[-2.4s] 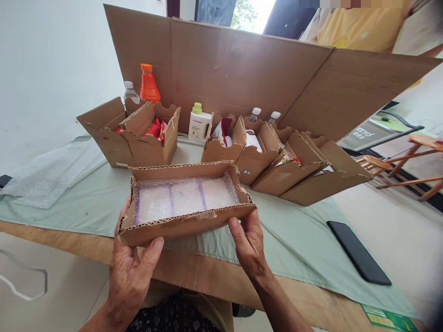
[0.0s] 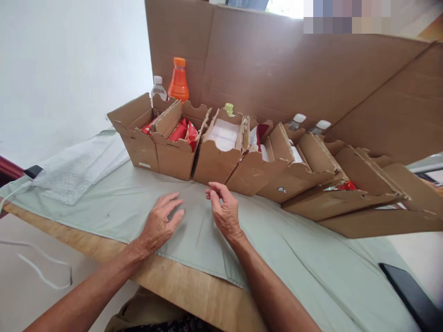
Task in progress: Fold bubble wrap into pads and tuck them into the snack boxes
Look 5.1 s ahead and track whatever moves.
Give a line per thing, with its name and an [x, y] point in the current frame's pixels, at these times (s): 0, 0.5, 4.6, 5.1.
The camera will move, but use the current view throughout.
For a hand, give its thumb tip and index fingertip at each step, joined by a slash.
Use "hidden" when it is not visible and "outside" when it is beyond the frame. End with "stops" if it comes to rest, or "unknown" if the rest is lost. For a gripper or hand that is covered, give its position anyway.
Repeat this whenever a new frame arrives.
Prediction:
cardboard box with two red snack bags: [180, 140] [180, 141] hidden [260, 204]
smaller bubble wrap sheet: [80, 173] [80, 173] [78, 169] [114, 223]
left hand: [181, 210]/[185, 203] [147, 187]/[141, 174] [67, 165]/[73, 165] unknown
right hand: [210, 189]/[207, 182] [182, 150]/[175, 152] unknown

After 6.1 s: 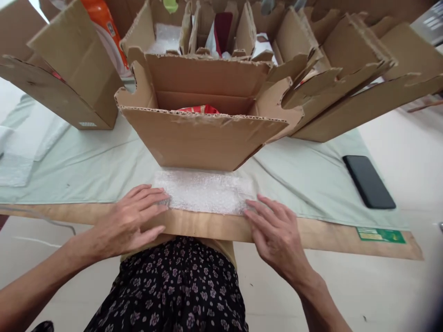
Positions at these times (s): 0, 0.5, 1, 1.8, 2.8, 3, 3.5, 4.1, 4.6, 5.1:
smaller bubble wrap sheet: [204, 192] [207, 193] [203, 191] [183, 202] [133, 181] [135, 182] [135, 181] [130, 182] [134, 185] [135, 182]
left hand: [161, 215]/[168, 207] [190, 211]/[198, 194] [164, 190]/[169, 174] [134, 179]/[135, 178] [136, 206]/[134, 186] [136, 205]/[142, 199] [140, 212]/[137, 203] [130, 199]/[134, 188] [128, 204]/[134, 198] [114, 196]/[116, 187]
right hand: [257, 219]/[243, 210] [226, 209]/[221, 195] [238, 187]/[240, 179] [229, 209]/[228, 190] [156, 191]/[160, 184] [161, 194]/[165, 179] [164, 199]/[153, 200] [155, 203]/[144, 201] [148, 197]/[141, 192] [154, 190]/[149, 186]

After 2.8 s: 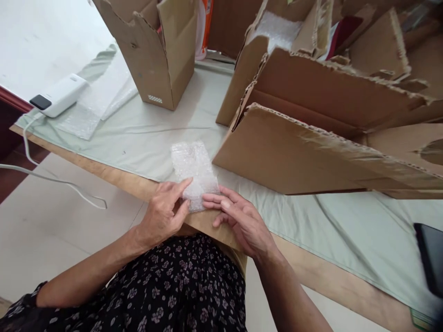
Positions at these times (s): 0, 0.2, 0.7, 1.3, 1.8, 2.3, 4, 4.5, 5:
cardboard box with two red snack bags: [325, 134] [325, 134] [325, 134] [325, 134] [325, 134] [325, 134] [309, 140] [336, 128] [364, 188]
smaller bubble wrap sheet: [194, 175] [192, 177] [191, 175] [187, 174] [191, 179] [191, 176] hidden [386, 137] [386, 137]
left hand: [187, 200]/[193, 180] [185, 199]/[193, 195] [191, 209]/[189, 198] [182, 191]/[187, 180] [181, 196]/[188, 193] [172, 184]/[175, 176] [261, 171]/[279, 169] [250, 156]/[236, 86] [260, 201]/[244, 161]
right hand: [219, 196]/[213, 186] [222, 200]/[219, 182] [214, 203]/[201, 198] [207, 205]/[197, 199] [203, 196]/[195, 188] [203, 188]/[197, 182] [334, 146]/[335, 155] unknown

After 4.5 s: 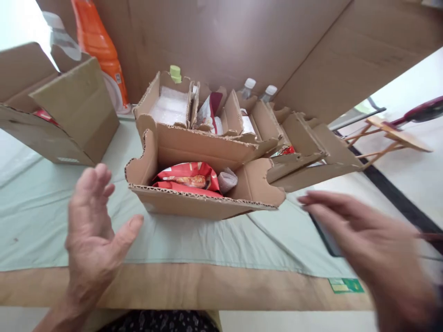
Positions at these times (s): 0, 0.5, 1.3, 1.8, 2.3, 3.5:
cardboard box with two red snack bags: [202, 177] [237, 213] [134, 189] [126, 174] [106, 164] [115, 115]
left hand: [149, 213]/[100, 167] [178, 248]/[161, 208] [65, 190]/[64, 147] [70, 187]/[76, 159] [30, 156]/[73, 143] [42, 137]/[16, 104]

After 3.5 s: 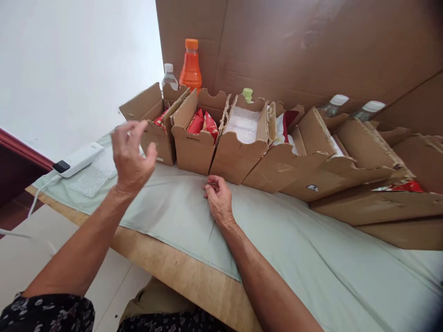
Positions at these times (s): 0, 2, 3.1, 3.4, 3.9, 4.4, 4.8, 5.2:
cardboard box with orange-red snack packet: [154, 120] [293, 202] [293, 200] [283, 197] [284, 208] stops
larger bubble wrap sheet: [96, 175] [96, 175] [87, 179] [107, 159] [110, 320] outside [257, 279] [260, 278]
left hand: [157, 146]/[153, 125] [182, 188]/[182, 172] [125, 168]/[125, 162] [105, 160]/[110, 156] [103, 292]/[122, 310] [141, 291]/[165, 273] [197, 266]/[204, 263] [226, 221]/[219, 191]
right hand: [206, 186]/[207, 179] [301, 231]/[303, 241] [301, 232]/[302, 239] [315, 237]/[310, 231] outside/[232, 331] outside outside/[308, 307] [304, 263]/[303, 242]

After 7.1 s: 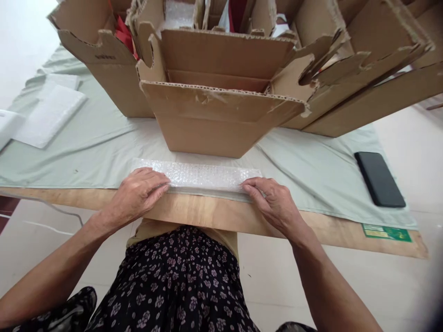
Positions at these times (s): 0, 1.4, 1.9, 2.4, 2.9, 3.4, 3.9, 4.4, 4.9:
larger bubble wrap sheet: [204, 177] [209, 181] [213, 189] [218, 196] [217, 222] [207, 233] [211, 216] [203, 196] [214, 198]
left hand: [167, 185]/[171, 185] [168, 168]/[173, 162] [162, 172]/[166, 171] [166, 192]/[167, 194] [104, 230]/[102, 232] [134, 228]/[137, 232] [129, 219]/[138, 224] [144, 224]/[166, 204] [177, 204]/[186, 183]
right hand: [246, 184]/[240, 188] [253, 174]/[251, 178] [266, 183]/[262, 189] [282, 202]/[283, 203] unknown

